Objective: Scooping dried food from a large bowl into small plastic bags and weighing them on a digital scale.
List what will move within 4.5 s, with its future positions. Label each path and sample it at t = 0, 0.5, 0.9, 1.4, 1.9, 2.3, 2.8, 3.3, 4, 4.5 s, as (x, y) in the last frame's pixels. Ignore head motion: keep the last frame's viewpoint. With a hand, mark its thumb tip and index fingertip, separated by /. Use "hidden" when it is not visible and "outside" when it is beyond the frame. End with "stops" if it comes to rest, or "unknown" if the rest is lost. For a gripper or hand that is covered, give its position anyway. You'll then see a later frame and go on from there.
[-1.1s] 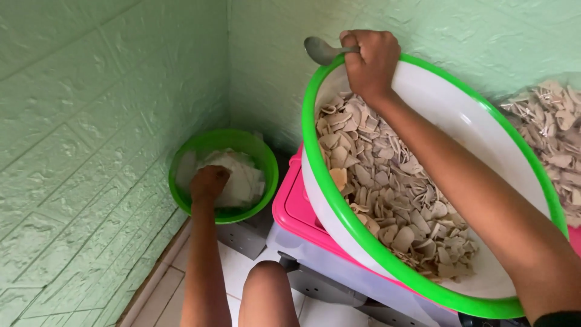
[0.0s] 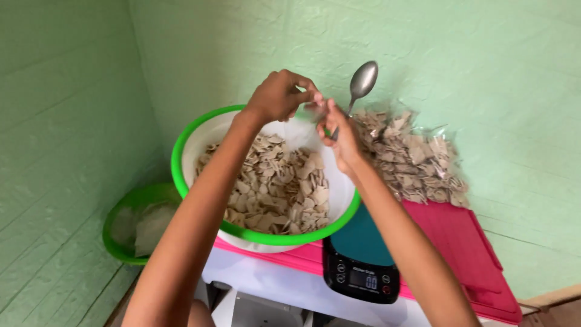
metal spoon: (353, 100) (347, 110) (319, 95) (321, 95) (317, 99) (291, 146) (289, 180) (287, 194) (285, 203) (291, 126)
small clear plastic bag: (304, 123) (302, 141) (277, 114) (271, 94) (278, 96) (239, 92) (235, 113) (233, 114) (235, 118) (246, 122)
left hand: (311, 94)/(315, 101) (310, 99)/(301, 103) (287, 111)/(290, 106) (227, 58)/(267, 51) (265, 62)/(277, 75) (182, 66)/(204, 72) (178, 89)/(203, 94) (178, 92)/(207, 97) (179, 97)/(207, 105) (192, 92)/(219, 106)
right hand: (330, 98)/(314, 98) (322, 107)/(310, 117) (303, 101)/(282, 105) (294, 109)/(291, 92) (296, 117)/(289, 95) (305, 144)/(294, 150) (305, 177)/(297, 180) (292, 193)/(284, 198) (296, 198)/(290, 201) (309, 121)/(304, 125)

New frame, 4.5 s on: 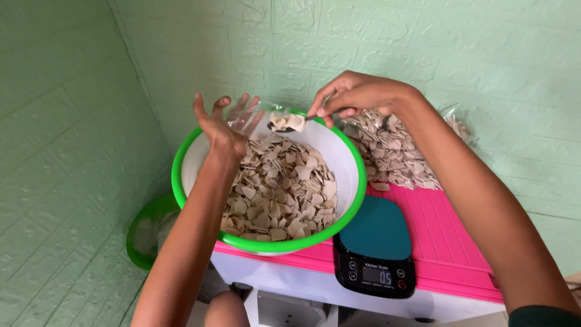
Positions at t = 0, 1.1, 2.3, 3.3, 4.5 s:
metal spoon: (300, 121) (296, 195) (319, 146) (303, 156) (305, 181)
small clear plastic bag: (253, 118) (250, 112) (251, 116) (241, 109) (244, 114)
left hand: (197, 92)/(225, 104) (213, 97)/(229, 103) (217, 98)/(230, 104) (203, 102)/(222, 104) (210, 100)/(225, 101)
right hand: (319, 115)/(313, 119) (307, 192)/(300, 196) (335, 140)/(330, 145) (311, 150)/(312, 149) (319, 172)/(315, 175)

